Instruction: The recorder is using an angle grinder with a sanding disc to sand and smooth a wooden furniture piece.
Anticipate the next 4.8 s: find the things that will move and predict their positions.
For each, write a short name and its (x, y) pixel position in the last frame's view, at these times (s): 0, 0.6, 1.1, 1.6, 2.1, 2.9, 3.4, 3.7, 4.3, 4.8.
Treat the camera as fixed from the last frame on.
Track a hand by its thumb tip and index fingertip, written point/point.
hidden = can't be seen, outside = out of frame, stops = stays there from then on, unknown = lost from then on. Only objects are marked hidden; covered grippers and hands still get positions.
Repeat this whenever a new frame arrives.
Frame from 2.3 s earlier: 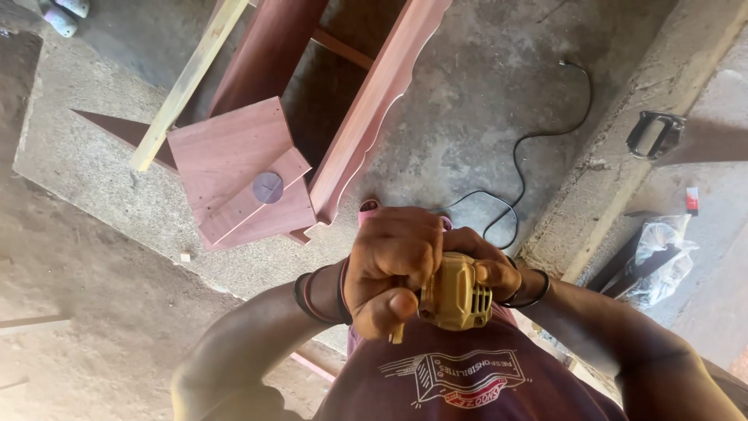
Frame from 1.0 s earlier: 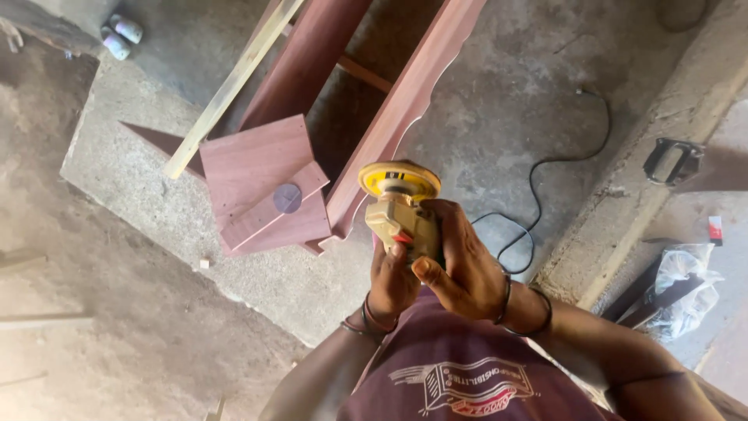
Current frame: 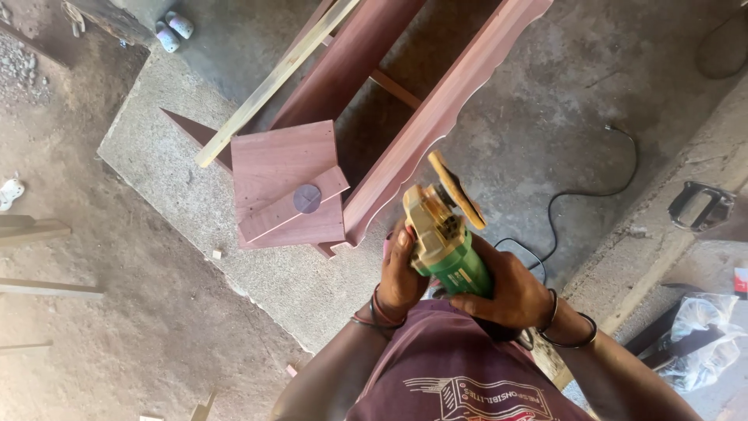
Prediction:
green angle grinder with sanding disc: (450, 251) (451, 226) (466, 263) (422, 252) (418, 231) (382, 224) (394, 217) (393, 220) (415, 233) (391, 298)
small metal lock nut: hidden (449, 177) (441, 213) (437, 198) hidden hidden hidden hidden hidden hidden
left hand: (401, 231)/(436, 202) (450, 209)/(411, 180) (451, 229)/(432, 190) (409, 230)/(416, 170) (410, 221)/(418, 183) (365, 198)/(382, 160) (380, 253)/(399, 205) (410, 274)/(422, 226) (428, 284)/(437, 239) (347, 177)/(393, 243)
right hand: (456, 301)/(451, 241) (441, 266)/(470, 203) (473, 274)/(461, 164) (446, 277)/(456, 180) (426, 272)/(437, 163) (419, 191)/(387, 192) (433, 208)/(403, 182) (426, 211)/(396, 185) (455, 211)/(422, 189) (428, 316)/(403, 276)

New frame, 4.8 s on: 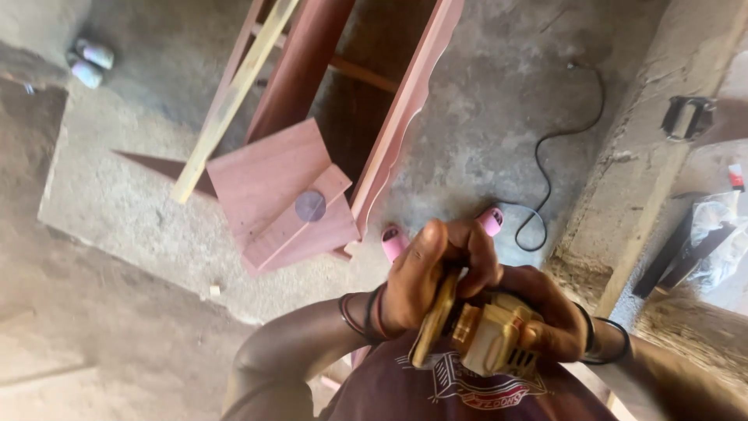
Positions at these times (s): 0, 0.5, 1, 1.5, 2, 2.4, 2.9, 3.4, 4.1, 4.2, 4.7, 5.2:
green angle grinder with sanding disc: (491, 337) (514, 329) (487, 344) (494, 370) (465, 360) (466, 358) (458, 344) (476, 361) (499, 347) (502, 344) (505, 329) (501, 323)
left hand: (414, 227)/(477, 279) (397, 399)/(469, 374) (456, 270)/(478, 311) (463, 326)/(445, 337) (424, 285)/(439, 313) (444, 288)/(432, 312) (432, 243)/(446, 306) (435, 339)/(428, 338) (441, 355)/(454, 360) (440, 359)/(450, 362) (446, 366)/(447, 364) (432, 368)/(445, 374)
right hand: (528, 338)/(470, 296) (552, 342)/(483, 292) (532, 354)/(486, 296) (537, 388)/(504, 332) (526, 381)/(489, 327) (511, 377)/(475, 321) (496, 370)/(465, 313) (510, 379)/(475, 313) (507, 383)/(469, 312) (510, 383)/(470, 307) (508, 388)/(470, 309) (511, 392)/(473, 319)

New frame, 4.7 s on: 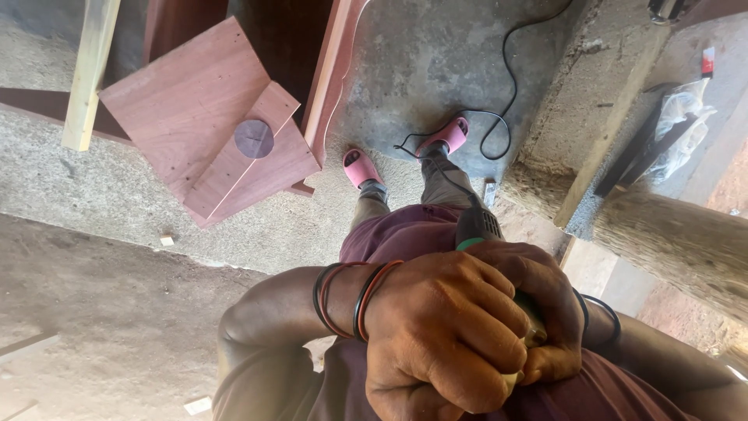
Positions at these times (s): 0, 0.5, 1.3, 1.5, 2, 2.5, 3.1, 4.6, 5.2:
green angle grinder with sanding disc: (526, 322) (519, 313) (468, 320) (499, 290) (535, 287) (544, 334) (502, 378) (497, 354) (483, 359)
left hand: (471, 406)/(463, 384) (454, 416)/(463, 398) (398, 348)/(400, 325) (410, 297)/(490, 242) (437, 394)/(518, 254) outside outside (459, 399)/(454, 402) (442, 347)/(432, 388)
right hand: (521, 374)/(471, 282) (524, 378)/(475, 293) (505, 329)/(457, 235) (537, 284)/(465, 220) (559, 256)/(509, 236) (536, 298)/(521, 314) (529, 367)/(447, 309) (538, 340)/(463, 269) (538, 356)/(445, 285)

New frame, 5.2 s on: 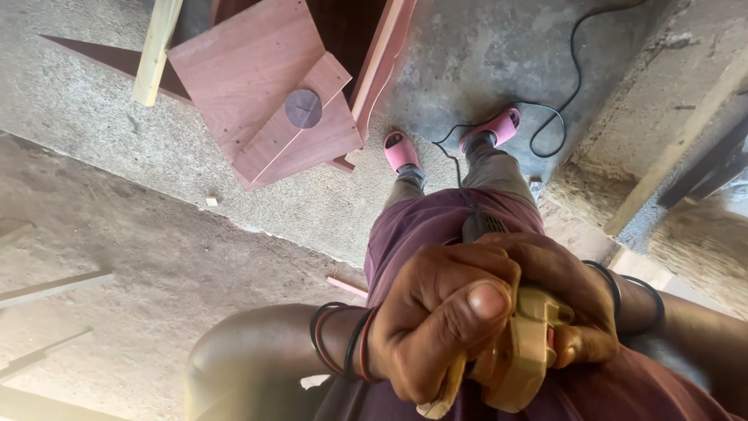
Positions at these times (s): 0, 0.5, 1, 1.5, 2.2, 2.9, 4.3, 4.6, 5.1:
green angle grinder with sanding disc: (517, 345) (500, 305) (495, 230) (499, 201) (485, 210) (492, 190) (485, 220) (476, 221) (467, 235)
small metal lock nut: hidden hidden hidden (559, 107) (539, 112) (538, 83) (546, 140) (530, 129) (510, 126)
left hand: (486, 316)/(462, 363) (432, 175)/(467, 245) (546, 163)/(642, 74) (550, 76)/(492, 60) (543, 71)/outside (463, 291)/(441, 188) (506, 172)/(567, 120) (513, 148)/(521, 97) (512, 148)/(488, 103)
right hand: (574, 355)/(478, 270) (547, 319)/(477, 225) (465, 136)/(523, 73) (554, 113)/(499, 134) (551, 128)/(482, 128) (518, 114)/(471, 104) (550, 102)/(481, 113) (538, 101)/(470, 153) (539, 120)/(457, 155)

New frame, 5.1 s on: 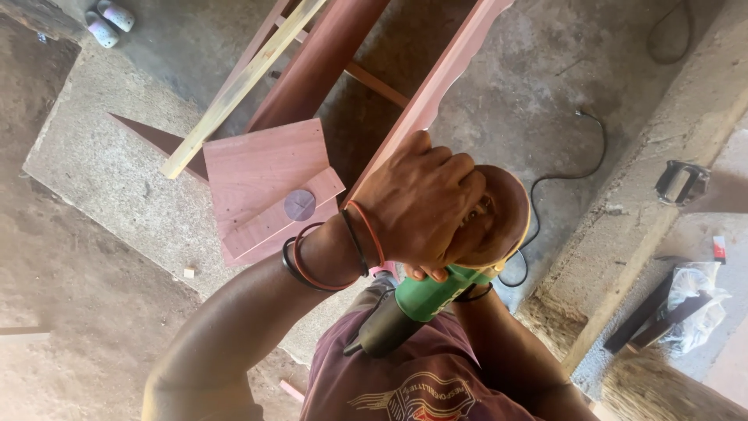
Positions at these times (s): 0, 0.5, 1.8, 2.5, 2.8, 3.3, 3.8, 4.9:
green angle grinder with sanding disc: (442, 287) (452, 267) (472, 230) (466, 233) (469, 235) (464, 231) stops
small metal lock nut: (475, 210) (486, 200) (496, 164) (524, 173) (511, 169) (512, 168) (509, 171) (503, 168)
left hand: (476, 225)/(461, 195) (416, 316)/(407, 268) (466, 227)/(448, 183) (513, 185)/(524, 152) (516, 173)/(493, 152) (509, 180)/(508, 148) (503, 183)/(505, 153) (502, 164)/(494, 140)
right hand: (495, 212)/(439, 225) (491, 214)/(453, 209) (515, 210)/(470, 178) (505, 210)/(478, 175) (507, 214)/(475, 181) (501, 210)/(470, 178) (505, 209)/(472, 173) (500, 210)/(460, 176)

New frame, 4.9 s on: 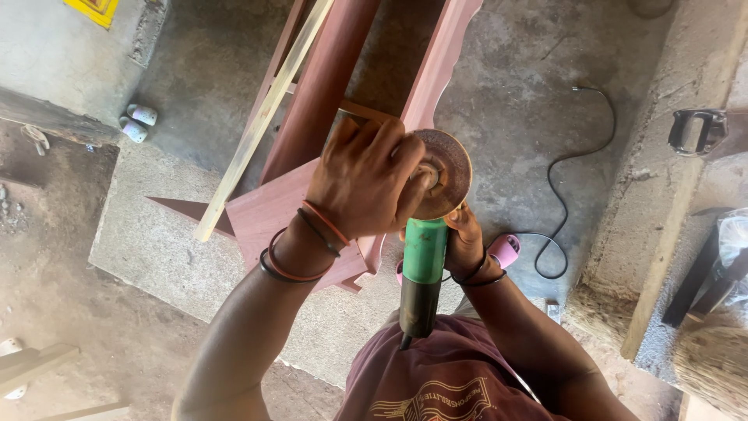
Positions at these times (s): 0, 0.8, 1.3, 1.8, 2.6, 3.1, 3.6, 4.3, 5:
green angle grinder with sanding disc: (427, 241) (423, 240) (421, 240) (422, 239) (436, 225) (430, 239) (425, 239) (447, 224) (472, 210)
small metal lock nut: (427, 175) (422, 174) (418, 172) (421, 175) (275, 251) (268, 255) (271, 247) (277, 229) (277, 229)
left hand: (425, 172)/(410, 153) (420, 188)/(414, 160) (423, 185)/(415, 158) (425, 178)/(413, 166) (278, 245)/(276, 251) (273, 249)/(271, 261) (275, 220)/(275, 231) (446, 155)/(439, 112) (463, 143)/(471, 92)
right hand: (453, 212)/(415, 188) (450, 208)/(423, 180) (448, 208)/(421, 183) (450, 208)/(415, 189) (460, 194)/(426, 192) (454, 215)/(424, 213) (447, 215)/(418, 211) (469, 196)/(446, 175) (499, 182)/(468, 160)

